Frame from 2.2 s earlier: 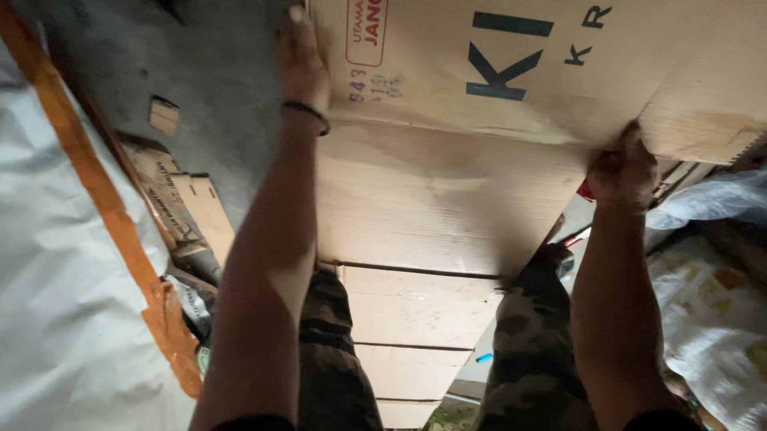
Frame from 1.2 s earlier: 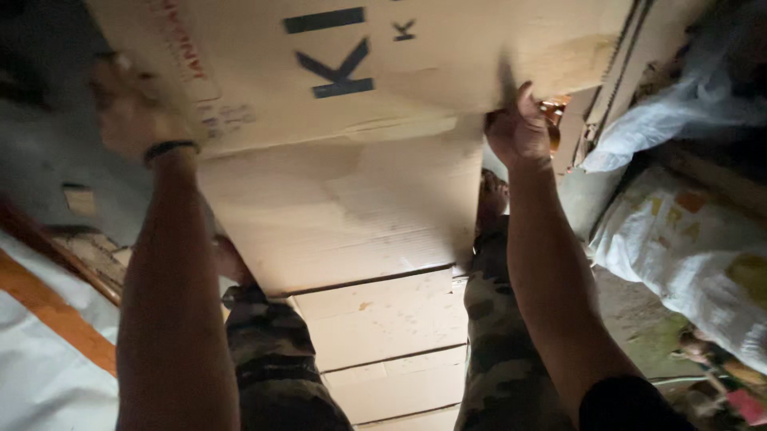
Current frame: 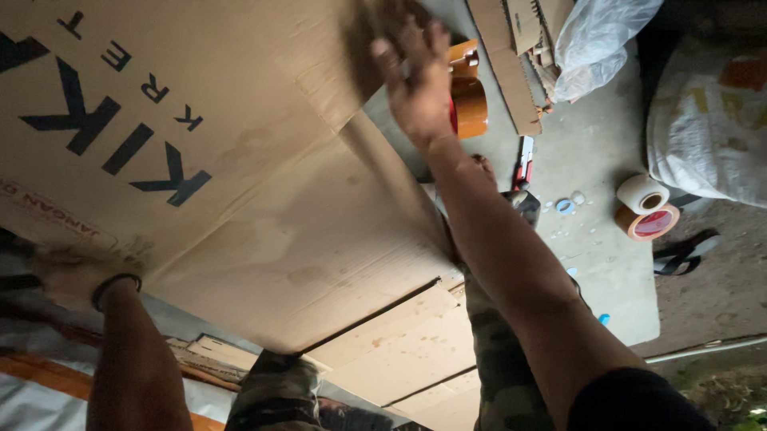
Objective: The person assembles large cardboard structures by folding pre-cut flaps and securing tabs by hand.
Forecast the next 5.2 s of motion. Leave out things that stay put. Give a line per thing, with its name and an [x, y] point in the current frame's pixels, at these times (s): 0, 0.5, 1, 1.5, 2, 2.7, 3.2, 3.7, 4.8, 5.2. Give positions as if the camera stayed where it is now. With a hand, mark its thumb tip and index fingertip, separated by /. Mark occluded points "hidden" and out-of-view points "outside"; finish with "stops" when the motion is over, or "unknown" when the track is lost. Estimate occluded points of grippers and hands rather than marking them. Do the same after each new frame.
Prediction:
large printed cardboard box: [264, 215] [273, 213] [279, 217] [282, 226] [298, 244] [314, 272] [307, 302] [254, 349] outside outside
left hand: [49, 248]/[48, 259] [47, 249]/[61, 249] [55, 254]/[87, 220] [80, 259]/[110, 224] [122, 264]/[144, 241] [134, 227]/[168, 206] [147, 210]/[187, 186] [136, 225]/[164, 199] outside outside
right hand: [383, 48]/[399, 25] [365, 88]/[375, 57] [378, 86]/[344, 88] [400, 110]/[372, 99] [407, 123]/[375, 105] [475, 218]/[441, 165] [420, 399]/[421, 286] outside/[252, 425] outside outside

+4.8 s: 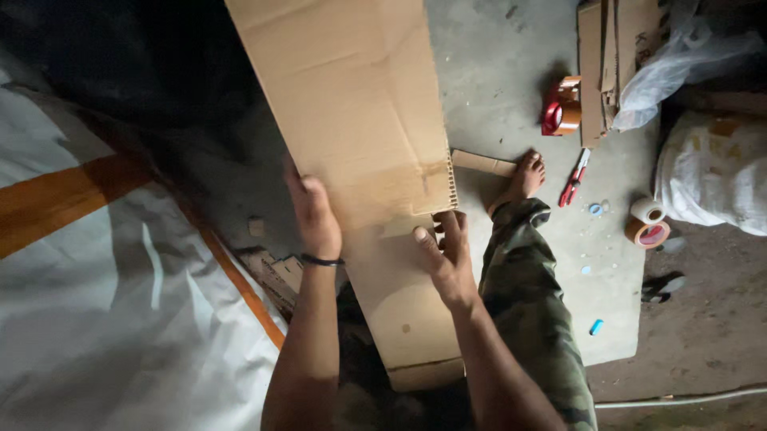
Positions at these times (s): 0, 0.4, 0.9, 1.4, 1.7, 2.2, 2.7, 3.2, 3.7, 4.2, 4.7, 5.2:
large printed cardboard box: [372, 192] [376, 198] [374, 189] [381, 187] [357, 182] [364, 187] [366, 188] [374, 187] [369, 194] [375, 197] [387, 186] [383, 202]
left hand: [312, 179]/[297, 146] [298, 179]/[300, 149] [296, 185]/[292, 152] [383, 241]/[291, 172] [311, 217]/[274, 191] [367, 225]/[291, 185] [374, 219]/[338, 172] [365, 203]/[340, 168] [363, 207]/[335, 170] [376, 140]/[332, 117] [380, 134]/[349, 98] [378, 239]/[314, 209]
right hand: [413, 230]/[436, 200] [460, 200]/[443, 185] [432, 209]/[436, 204] [414, 243]/[436, 192] [406, 234]/[443, 177] [408, 216]/[422, 183] [412, 210]/[419, 199] [413, 212]/[418, 192] [424, 188]/[425, 194] [424, 188]/[429, 193] [422, 166]/[480, 120] [428, 178]/[425, 173]

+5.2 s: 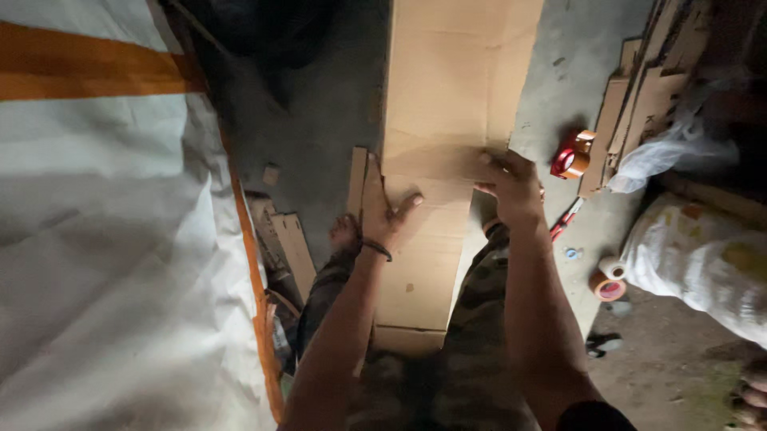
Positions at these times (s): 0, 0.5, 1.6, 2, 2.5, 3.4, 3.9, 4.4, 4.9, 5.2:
large printed cardboard box: [437, 168] [443, 166] [442, 161] [432, 159] [428, 156] [437, 139] [445, 134] [464, 145] [470, 159] [460, 146]
left hand: [423, 198]/[373, 156] [416, 193]/[376, 156] [416, 190]/[376, 152] [407, 191]/[366, 145] [390, 123]/[368, 123] [401, 106]/[385, 113] [408, 107]/[404, 72] [490, 122]/[449, 82] [495, 119]/[450, 79] [486, 119]/[440, 82]
right hand: [484, 158]/[479, 156] [497, 174]/[486, 155] [498, 168]/[493, 162] [484, 169]/[481, 160] [483, 167]/[480, 159] [435, 110]/[462, 66] [481, 120]/[513, 76] [545, 140]/[543, 116] [542, 206]/[544, 195] [573, 239]/[573, 237]

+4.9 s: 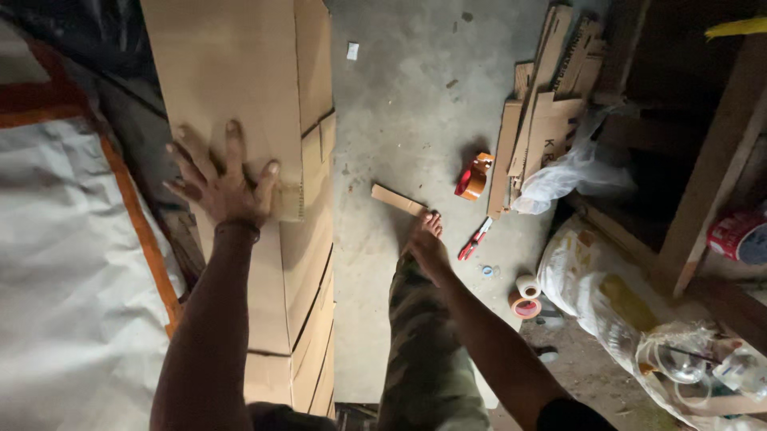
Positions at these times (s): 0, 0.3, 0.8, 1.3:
large printed cardboard box: [258, 204] [250, 191] [265, 196] [264, 189]
red utility knife: [475, 239] [475, 239] [479, 234] [486, 131]
left hand: [280, 166]/[233, 125] [274, 165]/[230, 127] [263, 162]/[217, 119] [300, 104]/[210, 38]
right hand: [410, 232]/[416, 220] [457, 261]/[461, 258] [461, 234]/[490, 236] [464, 146]/[470, 142]

